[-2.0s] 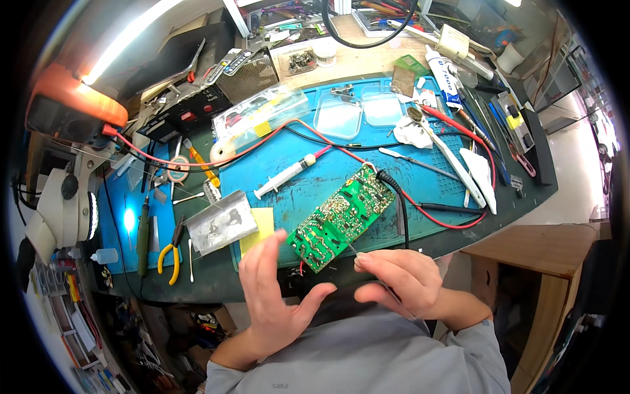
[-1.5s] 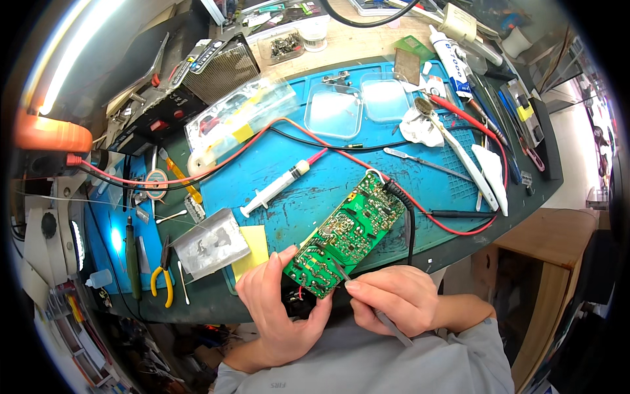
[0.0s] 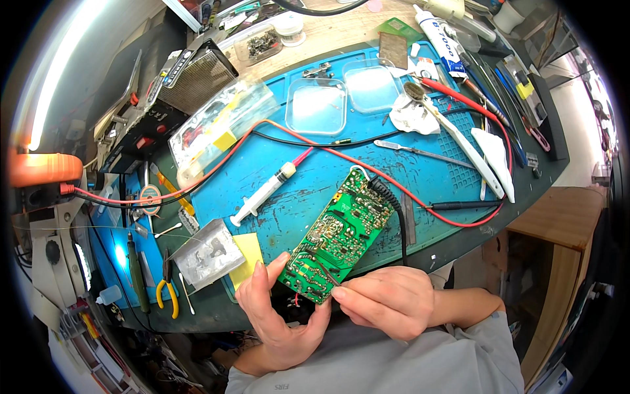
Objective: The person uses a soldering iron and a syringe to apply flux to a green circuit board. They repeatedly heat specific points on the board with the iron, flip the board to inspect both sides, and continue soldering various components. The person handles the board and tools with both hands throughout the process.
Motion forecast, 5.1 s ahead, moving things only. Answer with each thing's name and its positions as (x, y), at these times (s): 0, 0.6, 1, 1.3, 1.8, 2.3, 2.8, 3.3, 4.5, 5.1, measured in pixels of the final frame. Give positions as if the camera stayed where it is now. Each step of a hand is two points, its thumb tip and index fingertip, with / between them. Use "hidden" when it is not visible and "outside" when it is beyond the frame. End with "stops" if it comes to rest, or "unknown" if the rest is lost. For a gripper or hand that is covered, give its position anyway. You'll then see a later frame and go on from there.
metal tweezers: (343, 290) (341, 290) (341, 291) (343, 291) (342, 291) (343, 290) (343, 291) (357, 304) hidden hidden
right hand: (346, 304)/(343, 289) (349, 304)/(343, 289) (350, 307)/(343, 292) (351, 305)/(344, 288) (350, 306)/(342, 292) (350, 304)/(343, 290) (351, 306)/(344, 290) (359, 314)/(354, 305) unknown

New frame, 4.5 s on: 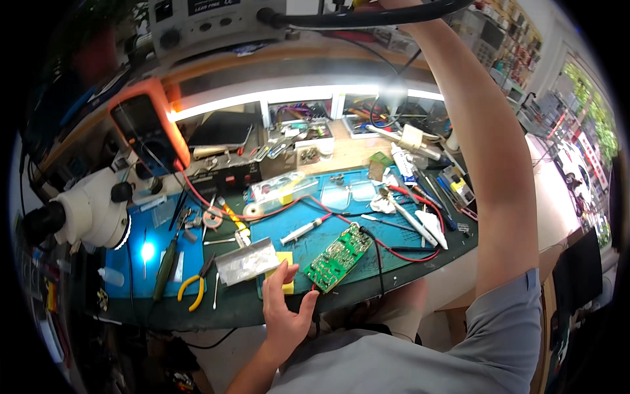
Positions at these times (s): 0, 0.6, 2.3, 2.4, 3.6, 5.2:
blue and yellow soldering iron: hidden hidden (391, 280) (390, 280) (377, 288) hidden
flux syringe with pink tip: (304, 230) (304, 230) (304, 230) (304, 230) (295, 268) (301, 264)
left hand: (312, 291)/(287, 263) (243, 258)/(241, 245) (266, 272)/(266, 260) (266, 267)/(265, 254) (272, 269)/(274, 258) (273, 268)/(281, 253)
right hand: outside (380, 16)/(382, 17) (394, 282)/(393, 271) (394, 282)/(393, 272) (377, 292)/(378, 280) unknown

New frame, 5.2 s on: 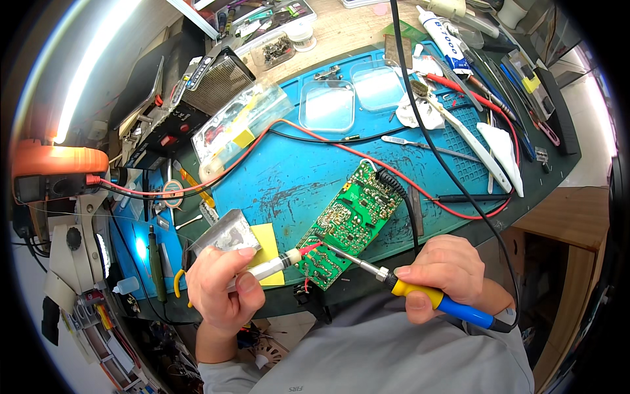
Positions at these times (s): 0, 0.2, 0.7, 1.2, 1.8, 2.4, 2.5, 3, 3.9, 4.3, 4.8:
blue and yellow soldering iron: hidden (404, 286) (404, 286) (403, 286) (408, 274) stops
flux syringe with pink tip: (272, 267) (273, 265) (274, 268) (242, 237) (276, 201) (283, 204) stops
thin solder wire: (103, 217) (103, 217) (103, 217) (103, 217) (103, 217) (103, 217) (103, 217) (147, 242) (140, 243) (146, 241) (149, 241)
left hand: (240, 269)/(241, 249) (239, 271)/(241, 248) (238, 273)/(236, 249) (221, 254)/(207, 219) (271, 223)/(260, 205) (251, 272)/(244, 257) (247, 268)/(243, 257) (237, 265)/(231, 263) (296, 258)/(297, 253) (298, 254)/(299, 249) (304, 259)/(305, 249)

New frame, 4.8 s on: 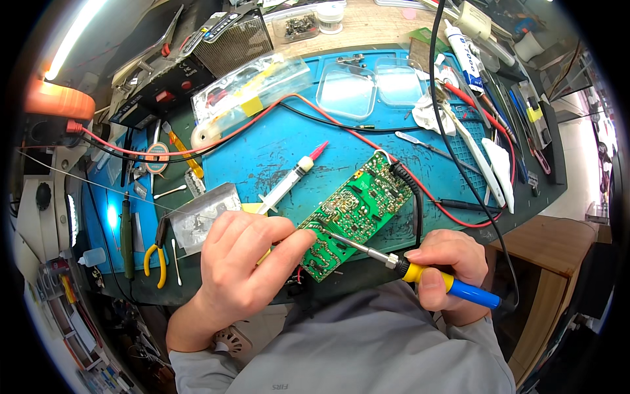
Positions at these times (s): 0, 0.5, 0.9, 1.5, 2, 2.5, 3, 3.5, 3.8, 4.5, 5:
left hand: (296, 246)/(302, 235) (293, 252)/(304, 231) (271, 232)/(278, 214) (261, 234)/(273, 222) (267, 245)/(278, 232) (279, 250)/(290, 233) (282, 250)/(294, 236) (286, 249)/(298, 235) (279, 245)/(291, 229) (276, 240)/(285, 225) (276, 241)/(286, 226)

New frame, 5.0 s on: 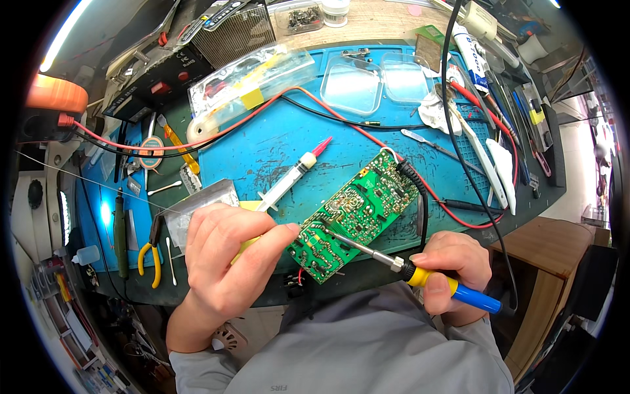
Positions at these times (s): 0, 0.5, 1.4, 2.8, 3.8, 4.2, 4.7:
blue and yellow soldering iron: (418, 276) (424, 276) (421, 276) (422, 276) (422, 275) (425, 274) (445, 278)
thin solder wire: (138, 198) (138, 197) (135, 199) (141, 203) (143, 204) (143, 206) (133, 216)
left hand: (276, 240)/(288, 226) (277, 240)/(284, 225) (276, 247)/(286, 225) (273, 240)/(282, 230) (275, 249)/(284, 228) (275, 256)/(285, 228) (240, 265)/(242, 252)
right hand: (419, 274)/(416, 259) (427, 277)/(424, 260) (422, 276)/(419, 259) (425, 275)/(419, 259) (422, 276)/(417, 256) (430, 279)/(424, 256) (460, 294)/(451, 265)

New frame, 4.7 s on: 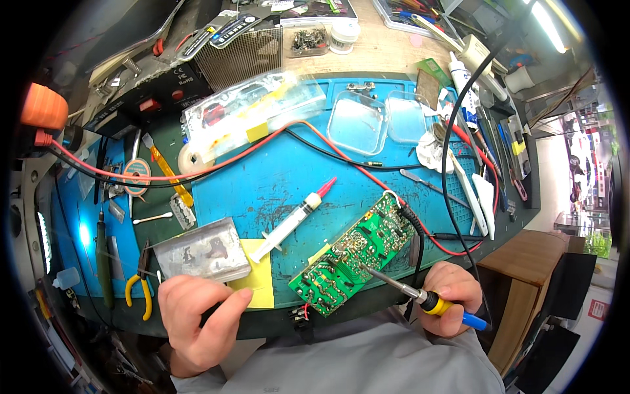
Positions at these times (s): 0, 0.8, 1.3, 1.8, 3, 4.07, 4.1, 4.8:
green circuit board: (352, 255) (352, 255) (347, 248) (356, 250) (383, 299) (384, 301) (383, 301) (411, 344)
blue and yellow soldering iron: (434, 303) (501, 267) hidden hidden hidden hidden hidden hidden
left hand: (240, 301)/(246, 292) (292, 330)/(248, 289) (320, 287)/(279, 254) (322, 286)/(276, 250) (333, 320)/(272, 331) (333, 321)/(288, 334) (330, 321)/(290, 337) (359, 368)/(374, 386)
right hand: (449, 316)/(439, 291) (509, 305)/(510, 270) unknown

